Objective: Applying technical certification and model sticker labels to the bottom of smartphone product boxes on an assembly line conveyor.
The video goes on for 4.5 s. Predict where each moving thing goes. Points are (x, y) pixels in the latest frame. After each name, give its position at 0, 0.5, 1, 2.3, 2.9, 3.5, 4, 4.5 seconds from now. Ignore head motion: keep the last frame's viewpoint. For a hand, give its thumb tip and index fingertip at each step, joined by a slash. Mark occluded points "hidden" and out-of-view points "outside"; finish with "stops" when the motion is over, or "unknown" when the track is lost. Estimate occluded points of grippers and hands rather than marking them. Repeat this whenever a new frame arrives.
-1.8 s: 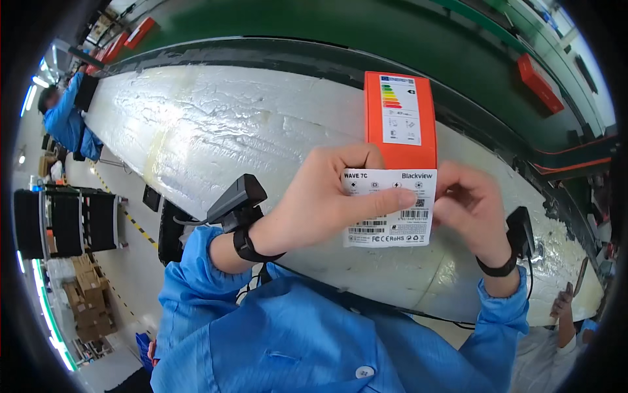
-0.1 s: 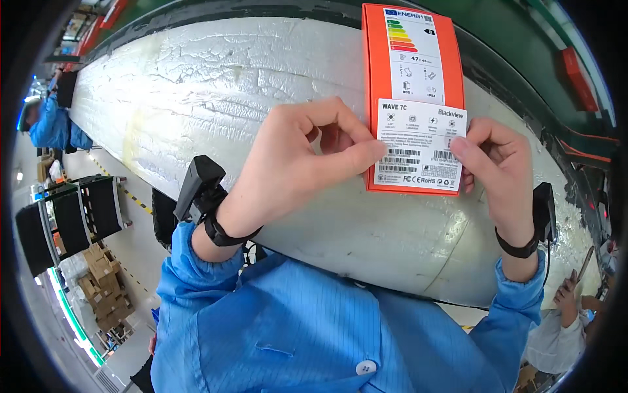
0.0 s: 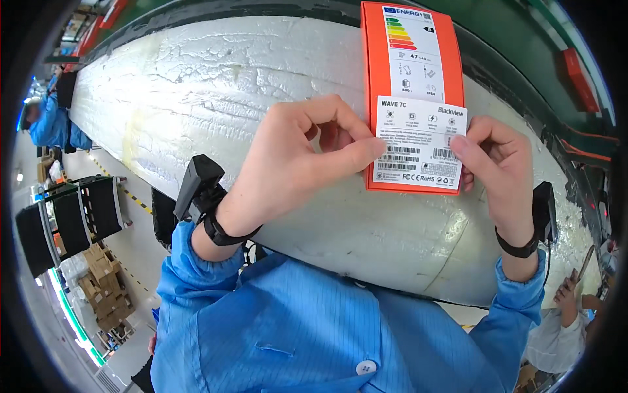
orange phone box: (413, 96) (413, 96) (413, 96) (433, 121) hidden hidden hidden hidden
white barcode sticker label: (419, 143) (421, 146) (420, 146) (503, 135) hidden hidden hidden hidden
left hand: (374, 151)/(358, 151) (377, 154)/(357, 154) (377, 148)/(352, 150) (379, 94)/(353, 116) (366, 71)/(352, 96) (373, 91)/(357, 103) (420, 111)/(386, 108) (430, 122)/(406, 119)
right hand: (454, 142)/(457, 154) (455, 145)/(462, 159) (450, 147)/(460, 156) (434, 194)/(458, 111) (478, 0)/outside (425, 30)/(427, 24) unknown

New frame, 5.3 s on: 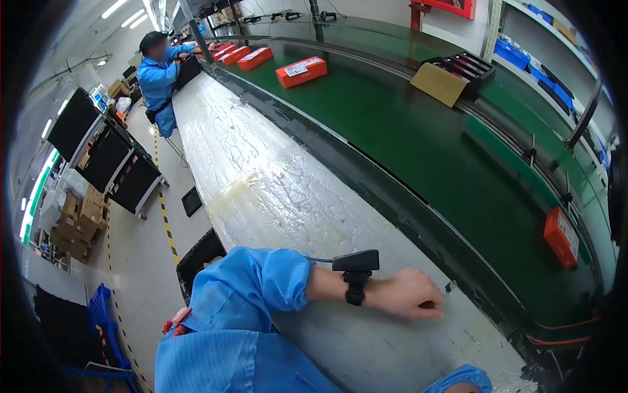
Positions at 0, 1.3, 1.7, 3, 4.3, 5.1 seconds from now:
orange phone box: (301, 72) (301, 72) (301, 72) (301, 72) (381, 202) (406, 318)
white barcode sticker label: (295, 70) (295, 70) (295, 70) (295, 70) (392, 229) (450, 327)
left hand: (437, 313)/(423, 304) (442, 299)/(424, 292) (443, 300)/(425, 292) (441, 233)/(434, 228) (358, 241)/(354, 203) (414, 309)/(420, 293)

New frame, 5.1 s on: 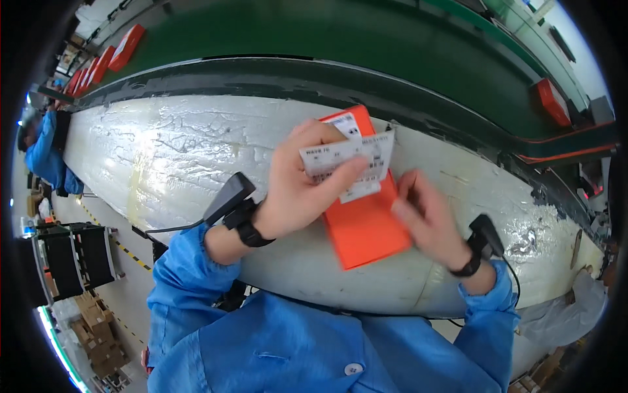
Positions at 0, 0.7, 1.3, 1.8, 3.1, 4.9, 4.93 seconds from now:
orange phone box: (358, 192) (354, 218) stops
white barcode sticker label: (348, 165) (367, 200) (355, 209) (348, 208) (360, 205) (333, 289) (334, 289)
left hand: (363, 176)/(356, 153) (377, 197)/(385, 160) (379, 192)/(387, 156) (382, 191)/(395, 156) (222, 248)/(207, 239) (329, 254)/(320, 254) (329, 254)/(319, 253)
right hand: (394, 199)/(403, 196) (419, 190)/(412, 187) (424, 181)/(417, 181) (421, 183)/(417, 179) (416, 241)/(433, 199) (388, 253)/(399, 261) (387, 253)/(398, 261)

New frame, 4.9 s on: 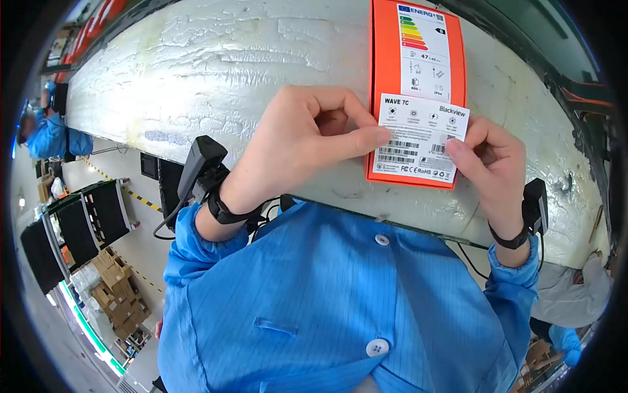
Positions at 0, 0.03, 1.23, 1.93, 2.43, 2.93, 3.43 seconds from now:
orange phone box: (417, 93) (417, 93) (411, 81) outside hidden hidden hidden
orange phone box: hidden hidden hidden hidden outside (433, 51) (433, 58)
white barcode sticker label: (420, 139) (420, 139) (455, 121) hidden hidden hidden hidden
white barcode sticker label: hidden hidden hidden outside outside (448, 74) (459, 86)
left hand: (376, 138)/(362, 141) (376, 138)/(361, 141) (385, 51)/(356, 30) outside outside (425, 156)/(422, 57) (467, 93)/(448, 47)
right hand: (447, 145)/(458, 157) (447, 145)/(458, 157) (413, 191)/(453, 117) unknown

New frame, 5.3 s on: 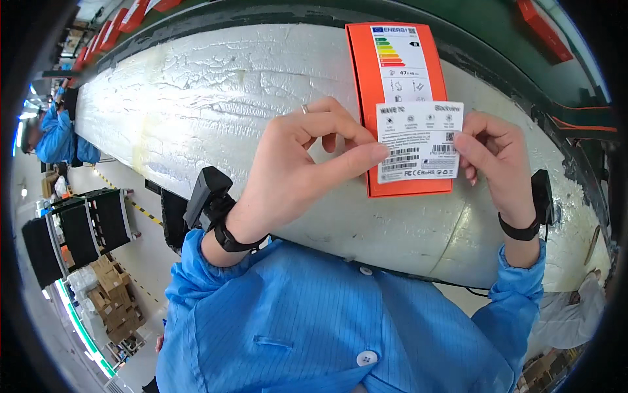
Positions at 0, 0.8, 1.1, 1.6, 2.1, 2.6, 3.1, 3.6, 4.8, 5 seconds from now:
orange phone box: (400, 108) (400, 108) (400, 108) (400, 108) (408, 109) (434, 186) outside (535, 17) stops
orange phone box: outside outside outside outside outside outside outside (336, 29) (394, 93) (394, 93)
white barcode sticker label: (418, 141) (410, 149) (410, 149) (412, 150) (418, 150) (471, 176) outside hidden hidden hidden
white barcode sticker label: (130, 12) (130, 12) (130, 12) (130, 12) (130, 12) (130, 12) outside (319, 72) (384, 162) (398, 192)
left hand: (369, 154)/(365, 144) (371, 159)/(361, 160) (371, 160)/(360, 161) (370, 161)/(355, 156) (373, 35)/(368, 28) (337, 75)/(329, 72) outside (341, 103)/(322, 41) (415, 162)/(417, 125) (413, 201)/(435, 153)
right hand: (455, 138)/(455, 146) (444, 143)/(448, 152) (442, 145)/(449, 153) (439, 147)/(451, 154) (401, 188)/(408, 140) (432, 208)/(428, 123) (491, 26)/outside (386, 94)/(404, 85) (450, 153)/(440, 149) (431, 181)/(414, 173)

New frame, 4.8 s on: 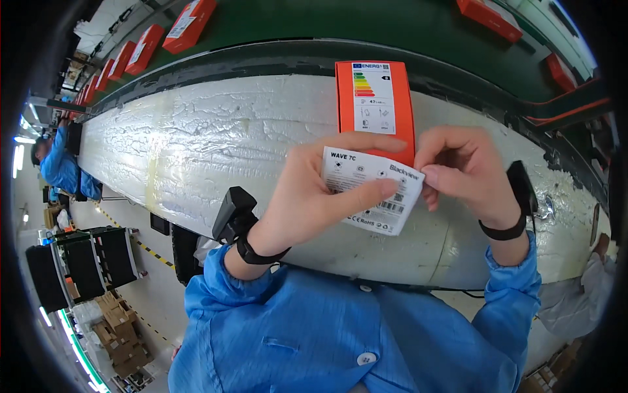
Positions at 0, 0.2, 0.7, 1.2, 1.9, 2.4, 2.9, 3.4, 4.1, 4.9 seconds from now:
orange phone box: (375, 128) (375, 128) (375, 128) (375, 128) (375, 128) (375, 128) (394, 135) (444, 6) outside outside
orange phone box: (189, 23) (189, 23) (189, 23) (189, 23) (189, 23) (189, 23) (189, 23) (189, 23) (354, 127) (360, 130)
white barcode sticker label: (371, 191) (376, 223) (401, 161) (351, 171) (358, 167) (360, 165) (421, 153) outside hidden hidden
white barcode sticker label: (182, 25) (182, 25) (182, 25) (182, 25) (182, 25) (182, 25) (182, 25) (182, 25) (340, 151) (329, 181)
left hand: (394, 187)/(394, 157) (395, 218)/(409, 178) (200, 227)/(196, 244) (346, 172)/(341, 158) (355, 165)/(346, 171) (351, 155)/(333, 158) (342, 123)/(327, 116) (265, 23)/outside (378, 219)/(364, 141) (383, 190)/(373, 167)
right hand: (423, 175)/(415, 173) (408, 200)/(395, 196) (457, 164)/(462, 169) (420, 165)/(423, 169) (412, 162)/(419, 169) (408, 162)/(422, 170) (440, 190)/(460, 132) (446, 40)/outside (405, 158)/(412, 161) (421, 166)/(416, 165)

